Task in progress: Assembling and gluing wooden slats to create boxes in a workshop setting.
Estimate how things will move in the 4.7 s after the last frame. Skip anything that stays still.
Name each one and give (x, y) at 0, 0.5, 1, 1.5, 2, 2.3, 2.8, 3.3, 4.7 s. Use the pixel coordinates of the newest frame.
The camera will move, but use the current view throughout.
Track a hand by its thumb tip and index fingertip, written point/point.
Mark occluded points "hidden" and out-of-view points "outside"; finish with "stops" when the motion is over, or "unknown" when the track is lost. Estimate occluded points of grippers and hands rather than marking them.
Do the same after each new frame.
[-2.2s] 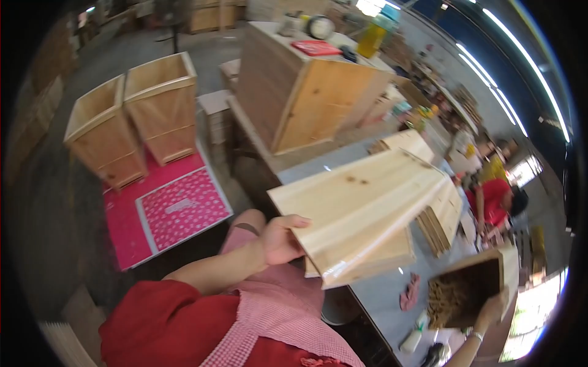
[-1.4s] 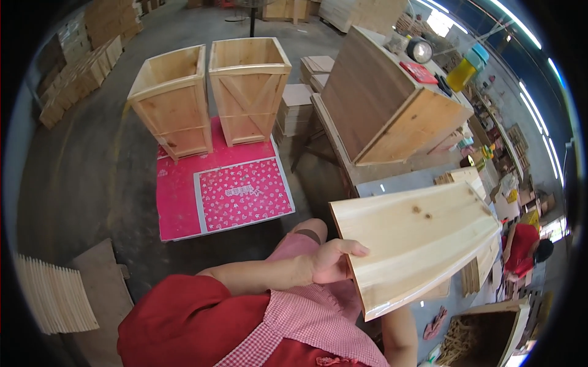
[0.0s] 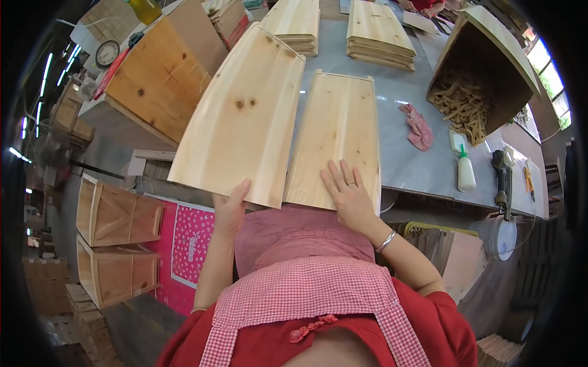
tapered wooden panel with dark knots: (246, 119) (288, 114) (301, 106) (272, 110) (285, 115) (285, 110) (282, 119) stops
small plywood square: hidden hidden (391, 215) (391, 215) (463, 266) (499, 201) (347, 55) (344, 54) (343, 52)
left hand: (245, 183)/(230, 162) (282, 182)/(277, 168) (292, 178)/(285, 151) (267, 173)/(256, 152) (280, 178)/(276, 164) (279, 177)/(276, 164) (276, 185)/(272, 173) (275, 188)/(271, 175) (279, 194)/(273, 181)
right hand: (340, 202)/(326, 171) (342, 204)/(328, 174) (420, 127)/(424, 121) (441, 190)/(466, 184) (450, 270)/(459, 267) (510, 230)/(511, 220) (374, 58)/(373, 55) (363, 51)/(363, 52) (343, 50)/(352, 44)

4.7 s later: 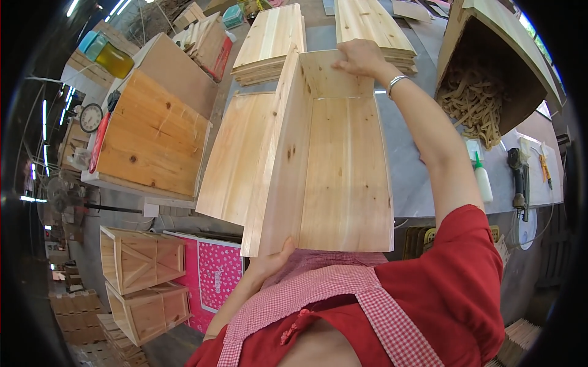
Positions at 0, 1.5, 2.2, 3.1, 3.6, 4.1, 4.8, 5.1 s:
tapered wooden panel with dark knots: (283, 156) (285, 145) (292, 156) (302, 160) stops
tapered wooden panel with small knots: (347, 172) (347, 172) (347, 172) (342, 181) (339, 249) stops
tapered wooden panel with cross brace: (369, 22) (476, 92) (417, 153) (413, 152) (416, 139) (351, 296) stops
tapered wooden panel with raised frame: (234, 156) (234, 156) (234, 156) (234, 156) (234, 156) (199, 160) (362, 118) (343, 140)
left hand: (290, 240)/(284, 226) (246, 82)/(247, 72) (313, 55)/(313, 50) (311, 54)/(307, 54) (218, 216)/(226, 217) (206, 196)/(203, 180) (335, 243)/(327, 221) (282, 245)/(250, 202)
right hand: (336, 66)/(346, 56) (460, 186)/(471, 173) (408, 240)/(415, 225) (401, 241)/(408, 225) (462, 225)/(465, 206) (493, 239)/(513, 201) (423, 234)/(397, 211) (409, 229)/(382, 206)

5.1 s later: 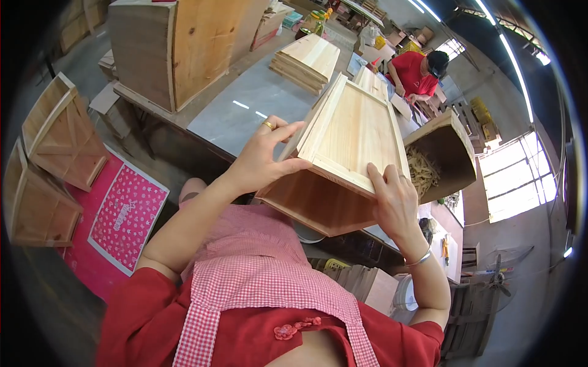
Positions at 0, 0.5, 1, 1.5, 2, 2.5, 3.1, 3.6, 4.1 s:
tapered wooden panel with cross brace: (354, 213) (354, 213) (354, 213) (366, 217) (376, 220) (364, 218) (363, 215) (359, 215) (370, 215)
tapered wooden panel with raised frame: (356, 133) (355, 133) (353, 135) (362, 147) (367, 152) (354, 143) (350, 143) (348, 142) (355, 142)
left hand: (304, 164)/(301, 123) (302, 165)/(305, 130) (301, 165)/(307, 132) (286, 153)/(301, 129) (290, 154)/(301, 129) (283, 153)/(296, 132) (292, 162)/(297, 131) (299, 122)/(308, 114) (272, 153)/(280, 127)
right hand: (381, 191)/(375, 168) (379, 192)/(373, 167) (375, 190)/(369, 167) (364, 186)/(364, 172) (378, 216)/(400, 197) (373, 214)/(393, 196) (390, 215)/(398, 198) (387, 218)/(396, 201) (383, 215)/(388, 198)

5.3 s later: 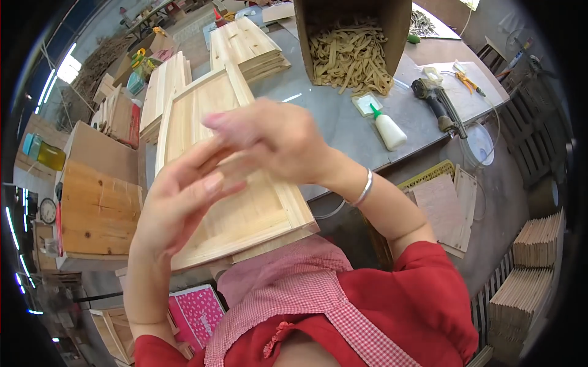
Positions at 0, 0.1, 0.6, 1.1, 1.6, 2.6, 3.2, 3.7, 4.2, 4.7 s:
pink rag: (230, 127) (307, 103) (326, 142) stops
tan rubber band: hidden hidden (355, 73) (310, 78) (225, 287) (258, 259) (247, 178) (196, 226) (214, 160) (150, 207)
left hand: (199, 168)/(223, 136) (161, 215)/(183, 176) (189, 278)/(169, 228) (162, 261)/(145, 218) (199, 270)/(173, 237) (206, 274)/(205, 272) (217, 254)/(215, 245) (274, 239)/(284, 201) (316, 214)/(317, 188) (189, 266)/(161, 250)
right hand: (243, 127)/(230, 112) (310, 95)/(306, 89) (349, 73)/(353, 72) (311, 80)/(313, 80) (219, 302)/(203, 291) (357, 203)/(364, 206) (318, 173)/(311, 158) (318, 175)/(309, 171) (286, 74)/(290, 71) (288, 92)/(284, 85)

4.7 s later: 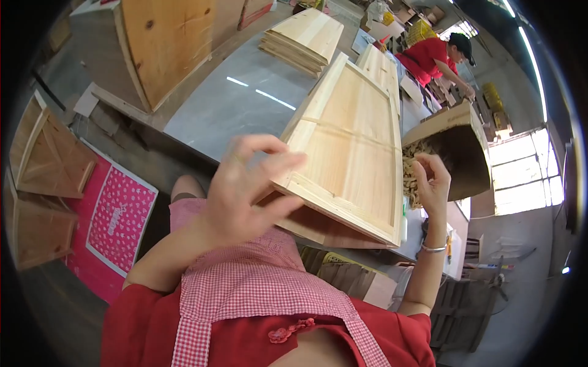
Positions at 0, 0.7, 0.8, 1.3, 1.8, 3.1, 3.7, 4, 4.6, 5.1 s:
tapered wooden panel with dark knots: (259, 193) (259, 193) (259, 193) (259, 193) (259, 193) (259, 193) (259, 193) (259, 193) (241, 194) (239, 189)
tapered wooden panel with small knots: (294, 211) (294, 211) (294, 211) (294, 211) (294, 211) (294, 211) (294, 211) (294, 211) (287, 222) (285, 217)
tapered wooden panel with cross brace: (359, 237) (359, 237) (359, 237) (359, 237) (359, 237) (359, 237) (359, 237) (359, 237) (349, 244) (347, 240)
tapered wooden panel with raised frame: (349, 147) (349, 147) (349, 147) (349, 147) (349, 147) (349, 147) (349, 147) (349, 147) (334, 145) (332, 137)
tan rubber band: (354, 135) (357, 112) (357, 119) stops
tan rubber band: hidden hidden hidden (398, 175) (372, 171) (326, 202) (329, 162) (333, 166) (321, 199) (321, 199)
left hand: (291, 199)/(304, 166) (268, 189)/(279, 156) (263, 189)/(275, 156) (230, 181)/(241, 155) (217, 176)/(222, 145) (215, 176)/(205, 175) (210, 203)/(229, 197) (217, 200)/(235, 195) (329, 84)/(313, 96) (331, 82)/(310, 88)
right hand: (415, 166)/(415, 159) (343, 97)/(352, 94) (366, 91)/(373, 92) (393, 178)/(395, 177) (374, 169)/(373, 166) (430, 238)/(426, 246) (335, 246)/(336, 244) (345, 246)/(345, 241) (392, 129)/(386, 133) (379, 122)/(375, 136)

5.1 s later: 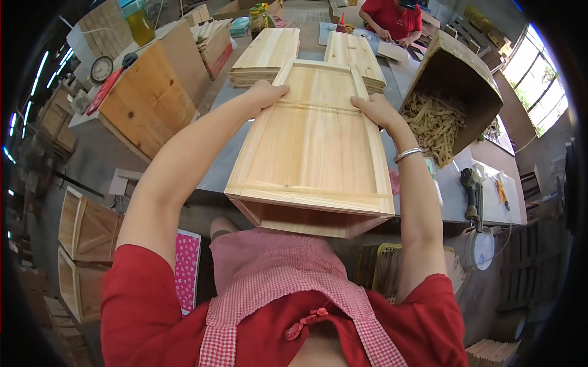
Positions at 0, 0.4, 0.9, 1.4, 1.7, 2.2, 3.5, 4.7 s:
tapered wooden panel with cross brace: (366, 225) (364, 194) (357, 139) (342, 68) (320, 82) (308, 84) (310, 85) (337, 102)
tapered wooden panel with raised frame: (314, 133) (295, 111) (281, 92) (260, 103) (245, 113) (226, 129) (235, 116) (278, 110)
pink rag: (394, 182) (394, 182) (394, 182) (394, 182) (387, 168) (349, 109) (392, 140) (410, 129)
tan rubber band: (311, 191) (305, 77) (288, 133) (275, 147) (270, 156) (262, 172) (262, 154) (287, 144)
left hand: (289, 87)/(279, 101) (234, 25)/(237, 46) (223, 94)/(227, 101) (200, 117)/(208, 116) (198, 120)/(206, 122) (189, 126)/(190, 117) (195, 118)/(193, 113) (370, 31)/(363, 35)
right hand: (349, 98)/(358, 112) (359, 48)/(374, 38) (325, 114)/(351, 87) (307, 137)/(338, 104) (372, 172)/(375, 159) (335, 118)/(332, 111) (373, 135)/(380, 137) (333, 92)/(332, 102)

